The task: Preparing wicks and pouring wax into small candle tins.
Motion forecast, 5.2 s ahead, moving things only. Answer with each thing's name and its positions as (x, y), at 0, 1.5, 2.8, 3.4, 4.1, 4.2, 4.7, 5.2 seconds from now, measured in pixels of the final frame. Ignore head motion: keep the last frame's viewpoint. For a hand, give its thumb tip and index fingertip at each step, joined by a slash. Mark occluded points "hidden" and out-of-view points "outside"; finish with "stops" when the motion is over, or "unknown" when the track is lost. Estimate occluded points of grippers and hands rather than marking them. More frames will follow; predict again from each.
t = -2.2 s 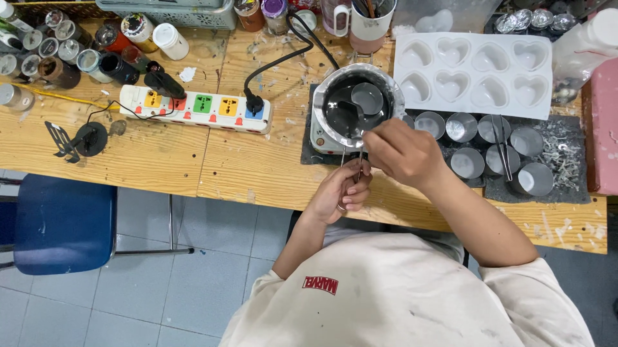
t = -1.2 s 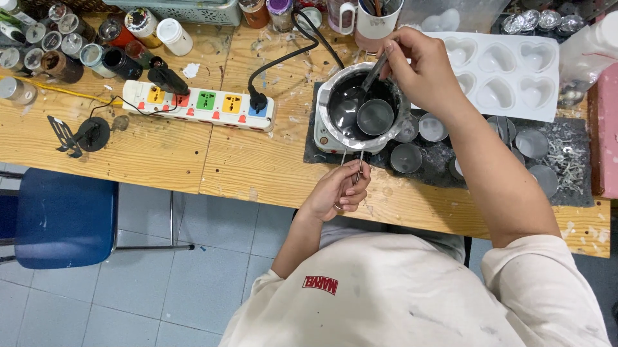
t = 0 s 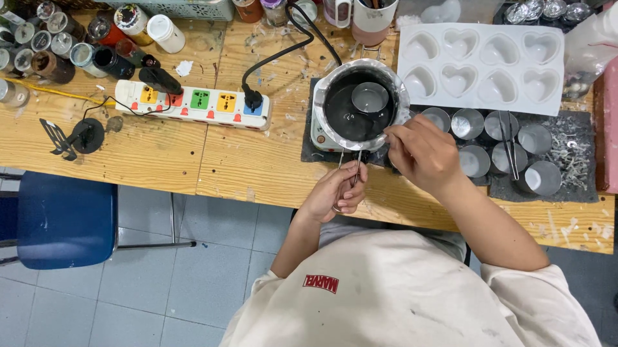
metal spoon: (380, 133) (371, 129) (446, 119) outside outside (612, 103) (400, 130) (386, 127)
right hand: (389, 135)/(389, 131) (408, 147)/(401, 147) (522, 112)/(503, 115) outside outside outside (433, 131)/(427, 128) (413, 133)/(409, 129)

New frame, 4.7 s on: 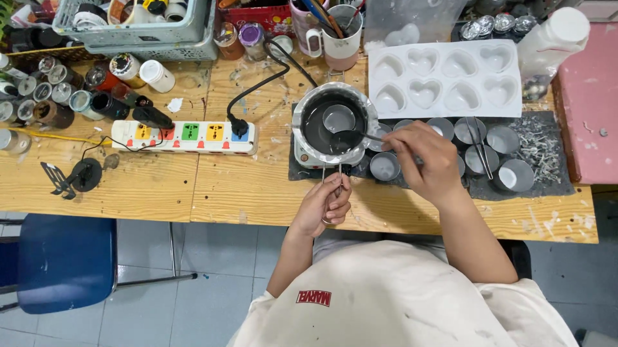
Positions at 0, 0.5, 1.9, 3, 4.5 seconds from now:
metal spoon: (367, 138) (358, 138) (356, 140) (368, 107) (352, 139)
small round metal candle tin: (339, 119) (334, 111) (338, 116) (333, 115) (335, 131)
right hand: (397, 137)/(390, 134) (382, 141)/(379, 138) (382, 141)/(377, 141) (408, 115)/(401, 112) (369, 148)/(370, 145)

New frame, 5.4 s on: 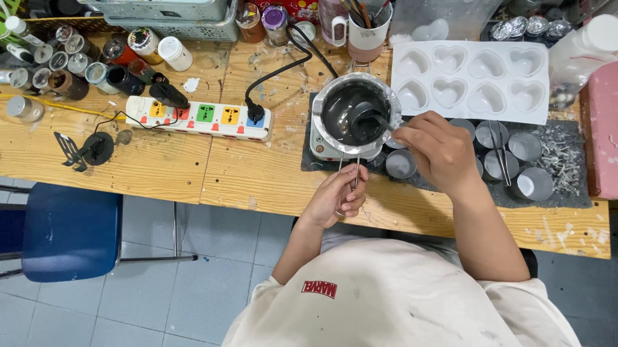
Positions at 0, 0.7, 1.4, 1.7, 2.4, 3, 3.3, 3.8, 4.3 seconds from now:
metal spoon: (380, 121) (366, 129) (371, 108) (359, 132) (362, 115) (384, 118) (368, 118) (379, 107) (378, 109)
small round metal candle tin: (363, 118) (347, 123) (353, 108) (347, 129) (351, 107) (355, 120) (354, 123) (344, 106) (362, 119)
right hand: (399, 140)/(399, 133) (385, 134)/(381, 131) (387, 118)/(383, 113) (380, 136)/(377, 132) (377, 137)/(371, 127) (403, 138)/(400, 131) (388, 125)/(382, 121) (397, 119)/(398, 116) (405, 118)/(401, 117)

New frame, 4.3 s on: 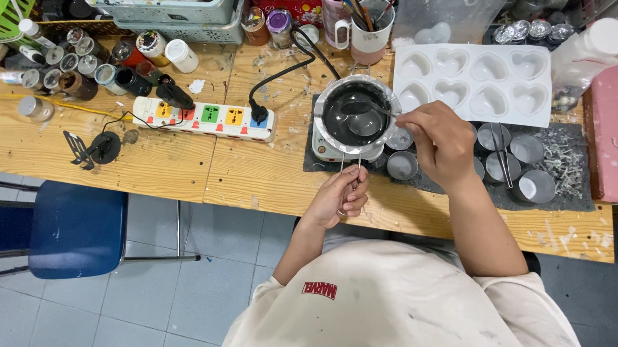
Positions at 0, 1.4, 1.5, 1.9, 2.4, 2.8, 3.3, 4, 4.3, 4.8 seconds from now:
metal spoon: (380, 110) (371, 130) (372, 124) (379, 115) (380, 128) (383, 115) (390, 102) (379, 108) (385, 106) (380, 112)
small round metal candle tin: (364, 120) (354, 106) (353, 105) (355, 112) (358, 126) (357, 123) (348, 120) (357, 116) (354, 117) (345, 116)
left hand: (355, 168)/(360, 181) (356, 171)/(359, 181) (355, 171)/(359, 180) (355, 171)/(360, 181) (356, 171)/(360, 180) (355, 168)/(359, 179) (353, 162)/(358, 175) (347, 163)/(354, 170) (348, 164)/(355, 172) (332, 155)/(346, 166)
right hand: (407, 119)/(403, 118) (390, 150)/(386, 145) (393, 148)/(391, 143) (398, 130)/(399, 128) (394, 135)/(395, 131) (403, 111)/(400, 110) (430, 95)/(422, 94) (398, 105)/(392, 103) (418, 92)/(409, 96) (400, 108)/(400, 105)

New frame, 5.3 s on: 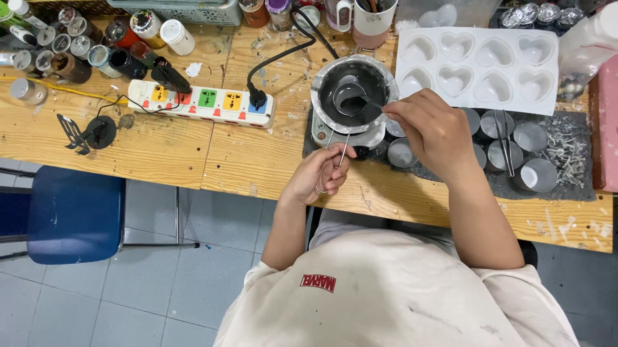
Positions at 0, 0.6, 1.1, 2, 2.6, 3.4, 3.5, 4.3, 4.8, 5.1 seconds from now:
metal spoon: (373, 106) (379, 90) (385, 96) (378, 99) (390, 104) (376, 108) (378, 106) (358, 118) (381, 100) (368, 121)
small round metal candle tin: (350, 99) (356, 95) (350, 105) (353, 106) (349, 113) (352, 108) (357, 105) (344, 112) (359, 109) (347, 110)
left hand: (335, 147)/(352, 156) (350, 152)/(362, 160) stops
right hand: (392, 116)/(389, 109) (400, 102)/(399, 97) (413, 89)/(406, 90) (393, 108)/(390, 104) (426, 88)/(416, 92) (399, 107)/(393, 105) (400, 108)/(395, 106) (380, 127)/(376, 120) (396, 114)/(395, 110) (387, 126)/(386, 122)

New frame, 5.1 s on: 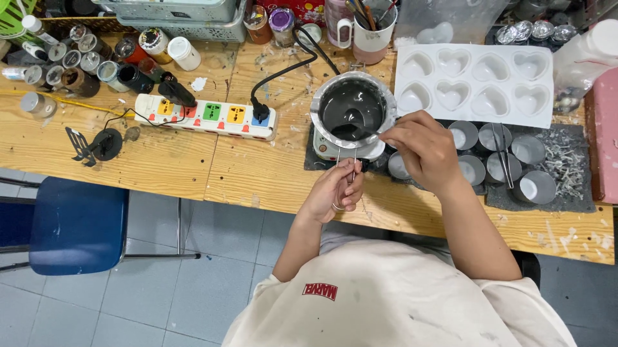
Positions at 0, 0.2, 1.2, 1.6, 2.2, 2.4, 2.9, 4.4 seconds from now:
metal spoon: (368, 133) (375, 131) (367, 133) (372, 114) (371, 134) (378, 122) (360, 133) (376, 123)
small round metal candle tin: (348, 122) (358, 127) (346, 121) (354, 108) (355, 122) (365, 111) (343, 119) (355, 121)
right hand: (387, 138)/(385, 134) (394, 142)/(392, 138) (385, 143)/(382, 137) (388, 137)/(384, 128) (388, 156)/(387, 146) (394, 148)/(390, 138) (381, 160)/(376, 146) (394, 143)/(393, 133)

